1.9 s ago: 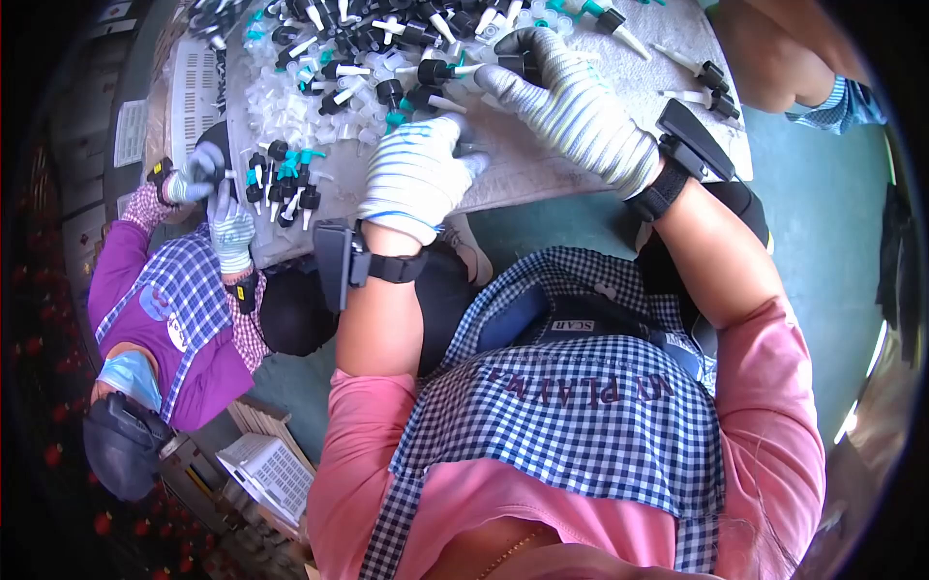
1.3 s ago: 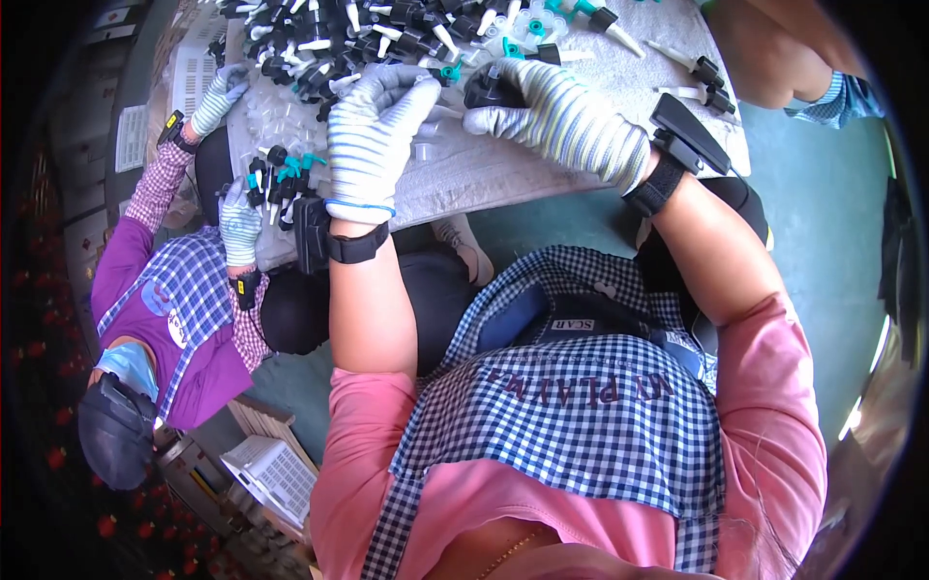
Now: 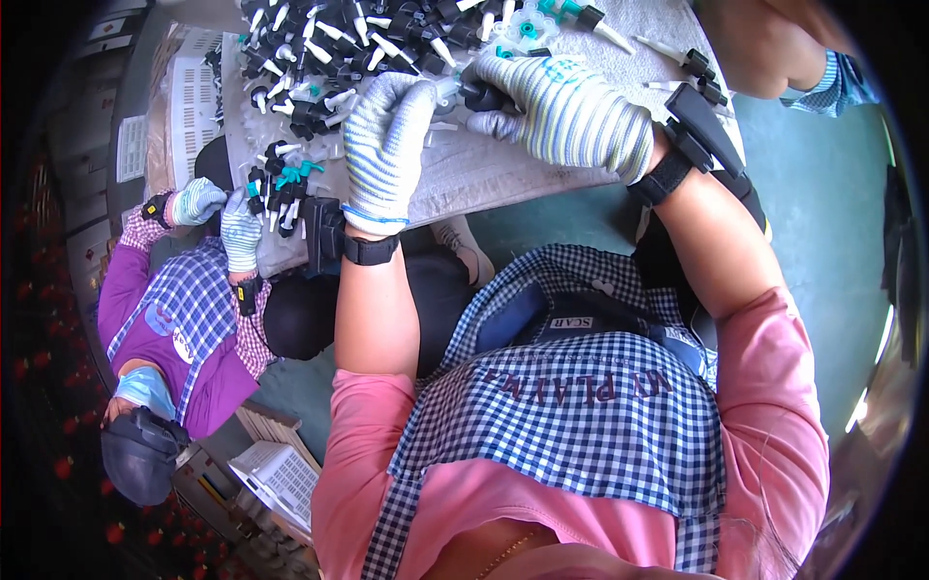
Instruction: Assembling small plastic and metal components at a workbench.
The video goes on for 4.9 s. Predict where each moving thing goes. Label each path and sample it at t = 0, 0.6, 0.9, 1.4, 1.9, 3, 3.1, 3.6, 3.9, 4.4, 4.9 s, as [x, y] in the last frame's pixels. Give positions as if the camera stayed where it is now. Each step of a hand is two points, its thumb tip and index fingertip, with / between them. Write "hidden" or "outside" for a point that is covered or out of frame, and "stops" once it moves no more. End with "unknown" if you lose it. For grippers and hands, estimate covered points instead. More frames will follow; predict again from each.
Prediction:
black pump body with white stem: [482, 96] [479, 122] [478, 124] [477, 128] [476, 131] hidden hidden hidden hidden hidden hidden
clear plastic pump head: [444, 91] hidden hidden hidden [447, 132] hidden hidden hidden hidden hidden hidden
black pump body with white stem: hidden hidden hidden hidden hidden [432, 112] [466, 112] [468, 111] [475, 107] [480, 108] [485, 101]
left hand: [428, 91]/[432, 94] [444, 90]/[444, 103] [469, 89]/[462, 83] [524, 88]/[499, 85] [387, 66]/[410, 64] [438, 125]/[431, 72] [448, 119]/[436, 70] [436, 142]/[429, 115] [444, 139]/[441, 116] [458, 138]/[444, 112] [454, 133]/[448, 112]
right hand: [474, 117]/[472, 80] [476, 141]/[463, 109] [467, 182]/[450, 153] [484, 174]/[470, 156] [482, 141]/[458, 112] [458, 140]/[444, 103] [462, 131]/[444, 100] [481, 119]/[462, 102] [489, 112]/[473, 95] [498, 110]/[481, 89] [500, 103]/[485, 86]

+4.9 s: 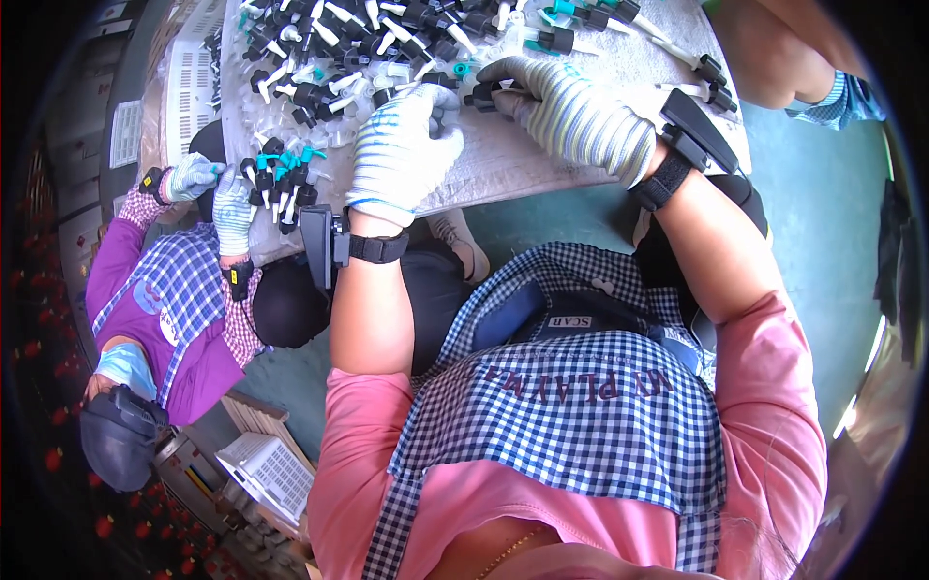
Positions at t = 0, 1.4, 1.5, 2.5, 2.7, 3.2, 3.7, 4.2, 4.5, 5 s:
black pump body with white stem: [485, 96] [497, 88] [501, 88] [488, 81] [471, 116] [457, 152] [466, 144] [475, 136] [481, 131] [569, 50]
clear plastic pump head: hidden hidden hidden [437, 85] [434, 106] [427, 149] [436, 143] [444, 136] [450, 131] [539, 54]
left hand: [451, 127]/[446, 106] [499, 119]/[479, 91] [496, 118]/[477, 90] [451, 93]/[436, 66] [450, 107]/[444, 86] [447, 121]/[433, 61] [535, 119]/[510, 92] [519, 133]/[491, 100] [426, 67]/[430, 61] [427, 69]/[425, 52]
right hand: [500, 99]/[486, 81] [514, 83]/[504, 68] [513, 83]/[502, 67] [503, 83]/[481, 73] [475, 130]/[448, 102] [457, 176]/[444, 141] [477, 177]/[457, 164] [468, 179]/[447, 153] [473, 154]/[459, 117] [549, 64]/[545, 34]

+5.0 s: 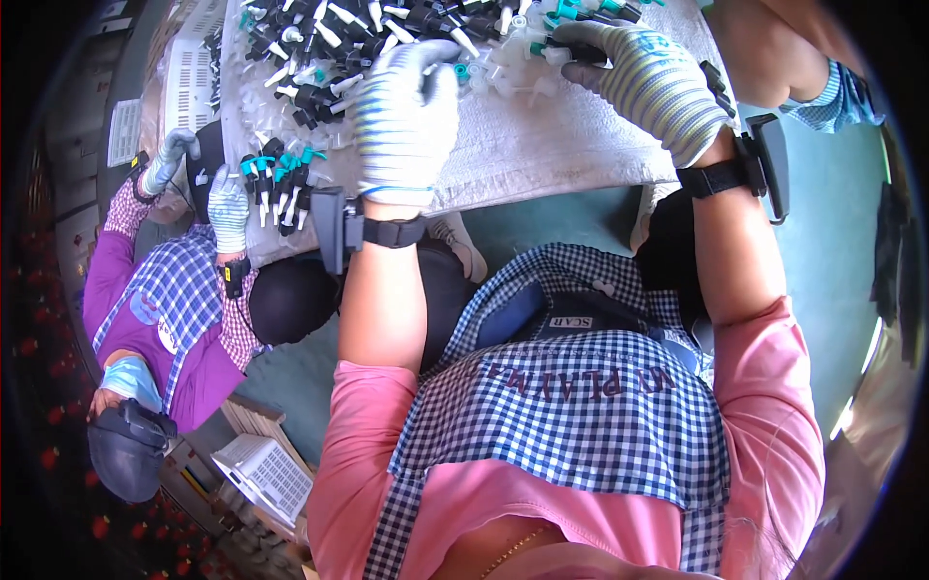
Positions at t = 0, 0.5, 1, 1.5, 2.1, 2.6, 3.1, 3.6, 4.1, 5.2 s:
black pump body with white stem: hidden [437, 94] [474, 61] [494, 79] [504, 92] [518, 105] [515, 114] [520, 116] [518, 122] hidden
clear plastic pump head: hidden hidden hidden hidden hidden [466, 78] [466, 92] [458, 99] [483, 107] hidden
left hand: [442, 68]/[440, 50] [443, 104]/[427, 71] [493, 77]/[481, 25] [520, 81]/[510, 27] [472, 108]/[468, 97] [475, 95]/[466, 62] [474, 113]/[466, 75] [473, 122]/[468, 81] [472, 123]/[484, 95] [533, 130]/[497, 106]
right hand: [567, 65]/[562, 34] [524, 71]/[510, 46] [498, 54]/[487, 38] outside/[534, 3] [515, 96]/[506, 88] [497, 137]/[494, 88] [498, 149]/[492, 94] [499, 151]/[498, 96] [496, 153]/[501, 109] [478, 199]/[459, 169]

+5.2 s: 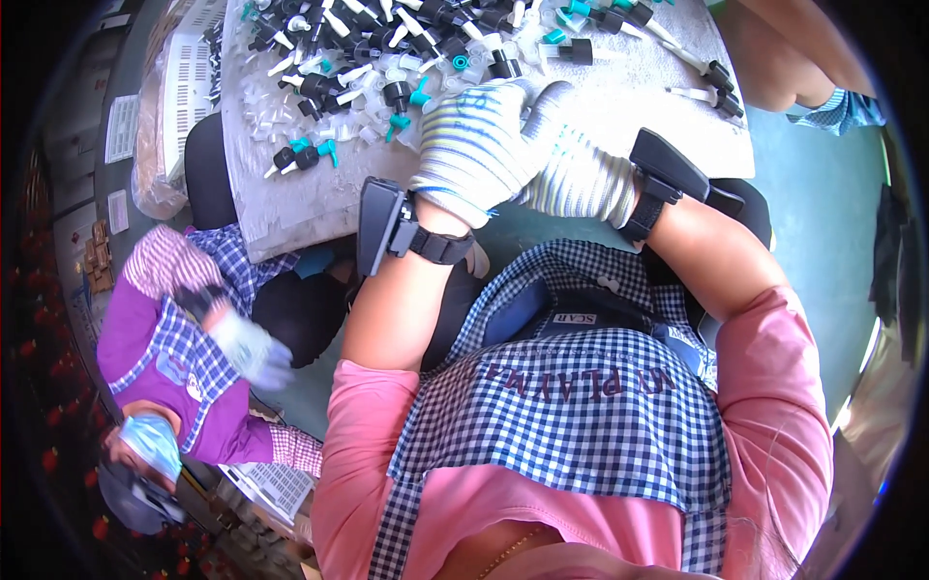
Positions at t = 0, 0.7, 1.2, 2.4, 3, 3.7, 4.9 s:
black pump body with white stem: hidden [480, 159] [625, 15] hidden hidden hidden hidden
bunch of assembled pump dispensers: hidden hidden hidden [514, 77] [488, 69] [463, 48] [484, 34]
left hand: [557, 116]/[522, 91] [452, 62]/[453, 47] [517, 91]/[502, 43] [536, 102]/[511, 72] [522, 85]/[485, 43] [524, 78]/[446, 20] [534, 68]/outside
right hand: [502, 183]/[483, 153] [480, 184]/[463, 147] [610, 11]/[619, 11] [536, 66]/[528, 43] [522, 54]/[514, 31] [511, 28]/[476, 22] [533, 0]/outside

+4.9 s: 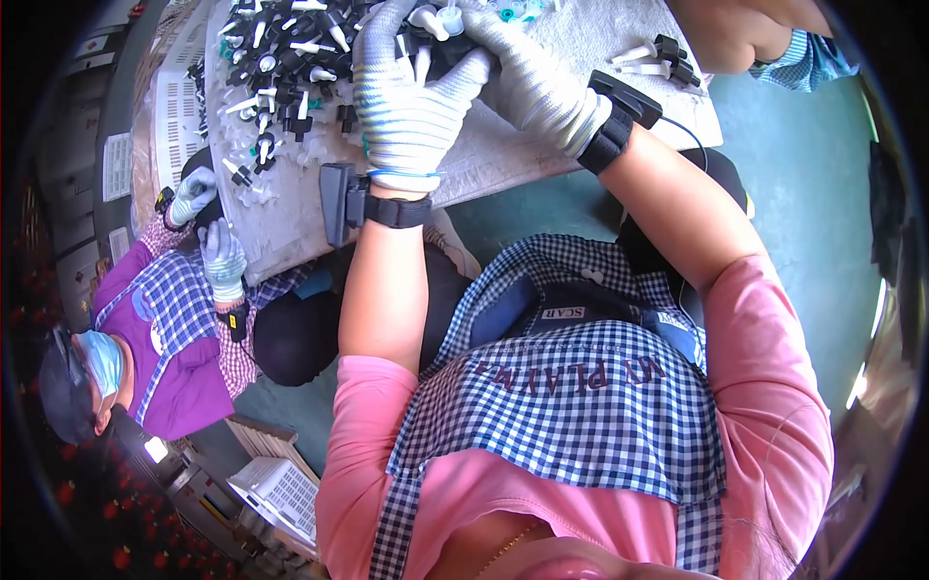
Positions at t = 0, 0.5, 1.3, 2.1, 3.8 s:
bunch of assembled pump dispensers: [436, 43] [346, 64] hidden hidden hidden
left hand: [490, 68]/[409, 1] [390, 71]/[331, 42] [324, 484]/[317, 486] [306, 301]/[289, 294] [400, 84]/[378, 75]
right hand: [476, 3]/[446, 8] [457, 17]/[388, 42] [453, 51]/[419, 67] [444, 96]/[437, 87] [445, 30]/[436, 31]

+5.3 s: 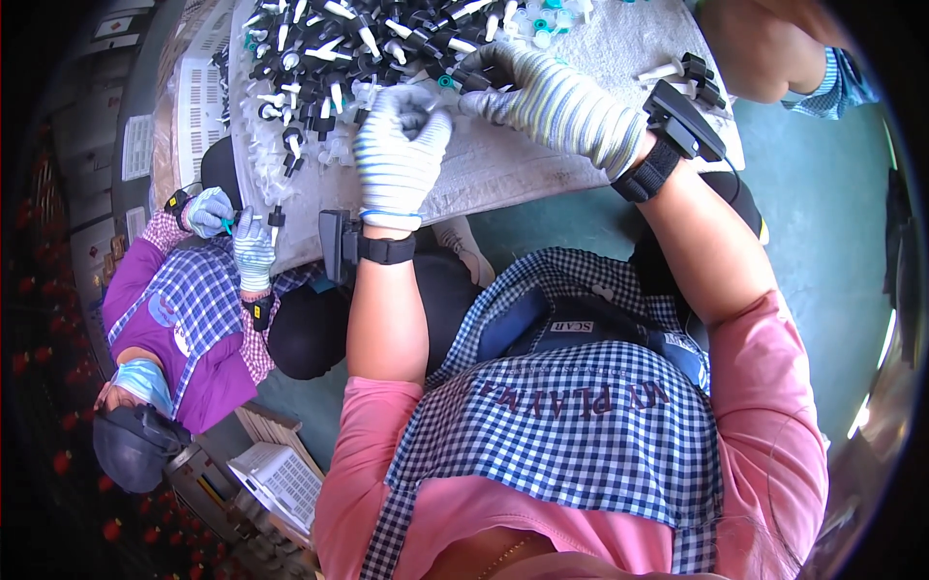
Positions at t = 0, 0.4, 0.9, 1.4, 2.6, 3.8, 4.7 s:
black pump body with white stem: [473, 78] [466, 95] [461, 98] [459, 99] hidden hidden hidden
clear plastic pump head: [412, 107] [435, 98] [422, 75] [432, 75] hidden hidden [465, 165]
left hand: [445, 113]/[431, 102] [447, 109]/[443, 77] [408, 89]/[406, 71] [409, 87]/[414, 71] [510, 132]/[485, 121] [494, 103]/[478, 100] [414, 81]/[405, 57]
right hand: [466, 105]/[460, 69] [455, 122]/[452, 90] [451, 120]/[457, 91] [452, 118]/[454, 91] [459, 212]/[449, 192] [458, 200]/[445, 177] [443, 185]/[472, 184]

